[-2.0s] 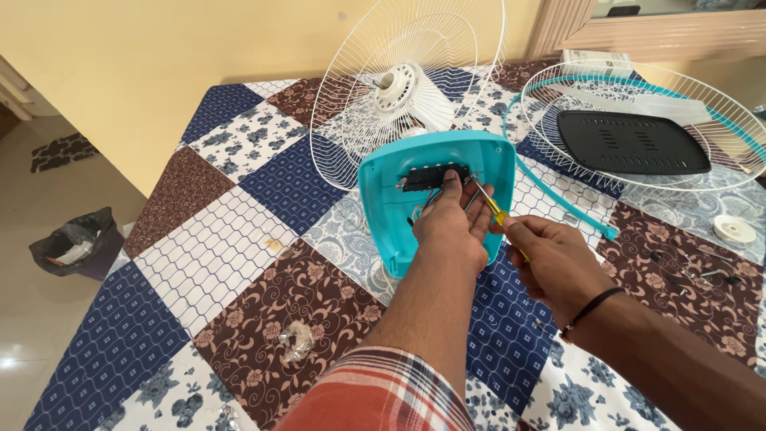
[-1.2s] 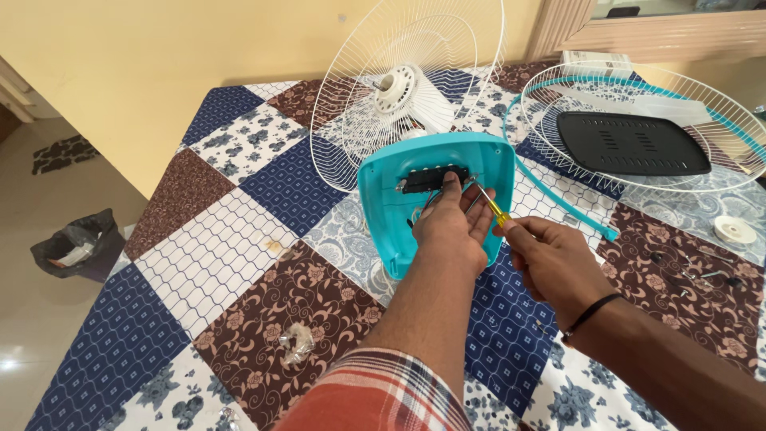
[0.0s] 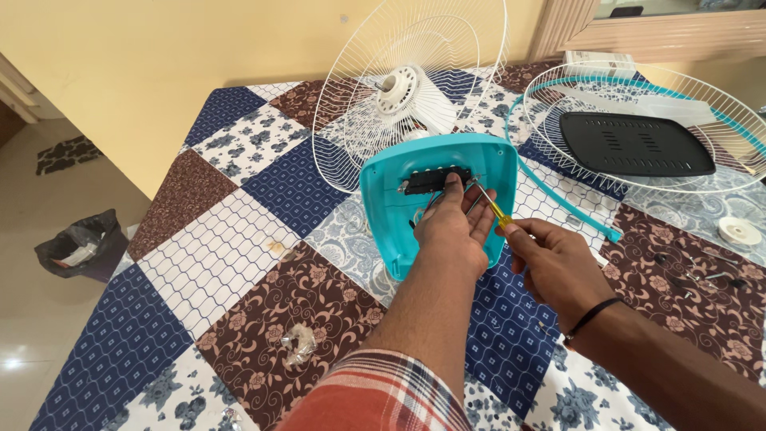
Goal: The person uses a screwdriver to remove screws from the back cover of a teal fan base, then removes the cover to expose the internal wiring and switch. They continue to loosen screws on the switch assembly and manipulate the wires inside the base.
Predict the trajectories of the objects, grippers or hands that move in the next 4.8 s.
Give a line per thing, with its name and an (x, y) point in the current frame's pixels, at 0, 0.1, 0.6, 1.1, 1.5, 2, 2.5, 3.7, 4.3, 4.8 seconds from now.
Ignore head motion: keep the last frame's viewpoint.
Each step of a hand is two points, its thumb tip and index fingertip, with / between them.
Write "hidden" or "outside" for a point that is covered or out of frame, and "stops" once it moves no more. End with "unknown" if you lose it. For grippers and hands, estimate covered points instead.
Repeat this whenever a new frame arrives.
left hand: (451, 178)/(464, 183) (451, 178)/(464, 183) (450, 178)/(463, 183) (452, 180)/(464, 185) (454, 175)/(463, 180) (463, 185)/(468, 207) (458, 180)/(451, 86) (456, 193)/(442, 147) stops
right hand: (508, 230)/(494, 239) (507, 230)/(495, 237) (509, 231)/(495, 236) (505, 228)/(495, 237) (505, 221)/(505, 229) (505, 226)/(520, 214) (526, 224)/(503, 246) (518, 216)/(491, 237) (518, 215)/(488, 236) (509, 208)/(509, 220)

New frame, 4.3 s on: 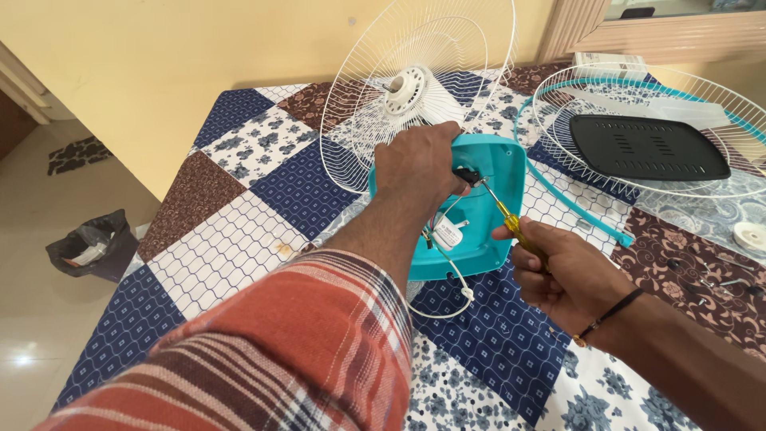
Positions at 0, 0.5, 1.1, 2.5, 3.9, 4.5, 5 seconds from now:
yellow-handled screwdriver: (510, 220) (512, 209) (529, 210) (518, 220) (521, 210) (517, 218) (514, 219)
right hand: (528, 219)/(498, 240) (519, 212)/(519, 224) (532, 220)/(536, 217) (536, 218)/(506, 237) (527, 215)/(533, 218) (535, 217)/(510, 235) (530, 217)/(504, 237)

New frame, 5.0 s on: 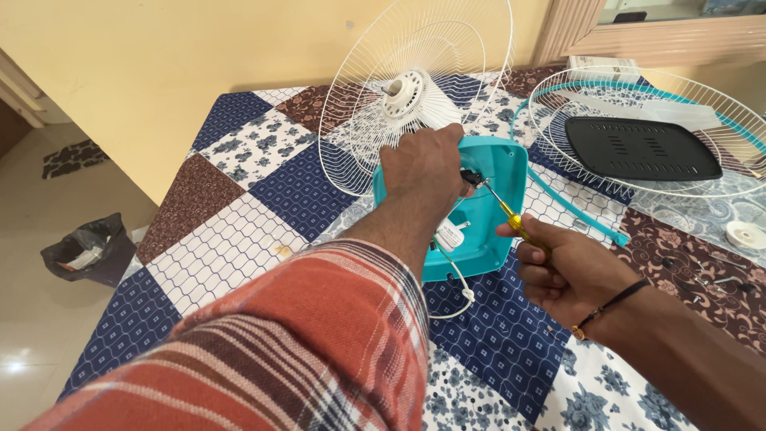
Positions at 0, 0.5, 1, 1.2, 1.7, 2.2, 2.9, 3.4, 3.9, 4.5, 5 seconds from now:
right hand: (529, 218)/(504, 237) (522, 220)/(506, 233) (516, 213)/(528, 215) (514, 217)/(529, 213) (517, 229)/(530, 213) (518, 225)/(491, 238) (514, 226)/(524, 216) (524, 217)/(506, 223) (515, 215)/(501, 221) (522, 220)/(506, 222) (519, 221)/(504, 223)

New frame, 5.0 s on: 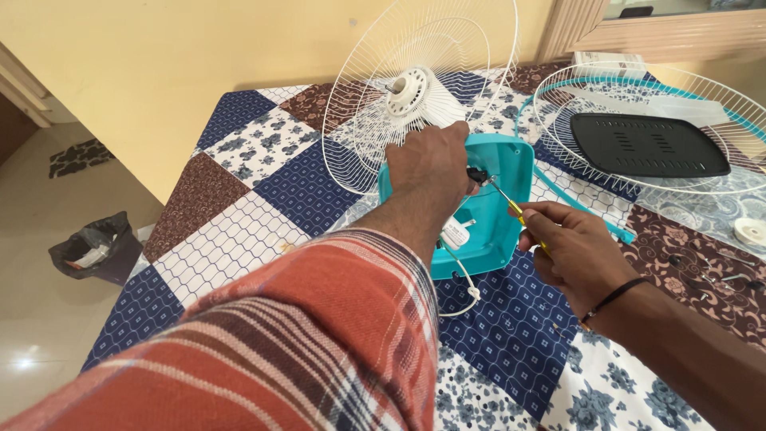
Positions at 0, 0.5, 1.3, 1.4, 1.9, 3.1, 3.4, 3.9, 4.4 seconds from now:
yellow-handled screwdriver: (517, 212) (516, 212) (516, 197) (516, 197) (527, 212) (512, 212) (513, 202) (521, 217) (515, 215)
right hand: (529, 216)/(513, 218) (530, 212)/(512, 217) (520, 207)/(520, 197) (524, 216)/(522, 200) (545, 212)/(518, 208) (522, 205)/(510, 209) (510, 202)/(505, 186) (530, 215)/(510, 211) (529, 211)/(506, 212)

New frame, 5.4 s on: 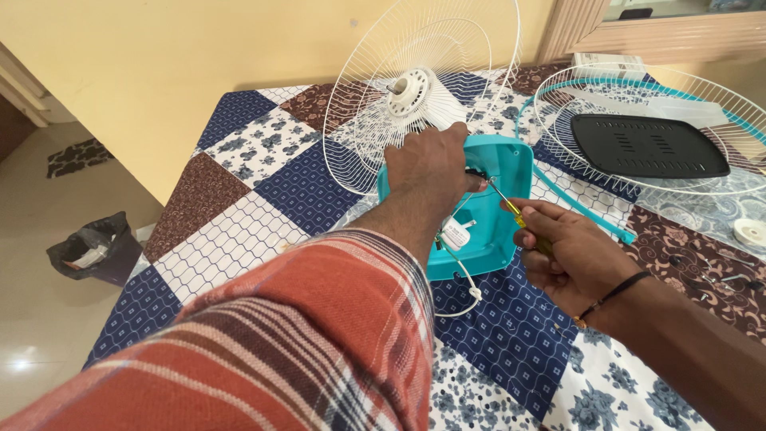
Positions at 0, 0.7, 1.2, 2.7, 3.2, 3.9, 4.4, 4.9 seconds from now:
right hand: (532, 209)/(508, 210) (531, 210)/(506, 209) (529, 208)/(508, 212) (532, 219)/(525, 203) (530, 208)/(502, 204) (528, 207)/(505, 206) (512, 223)/(521, 210) (534, 212)/(514, 224)

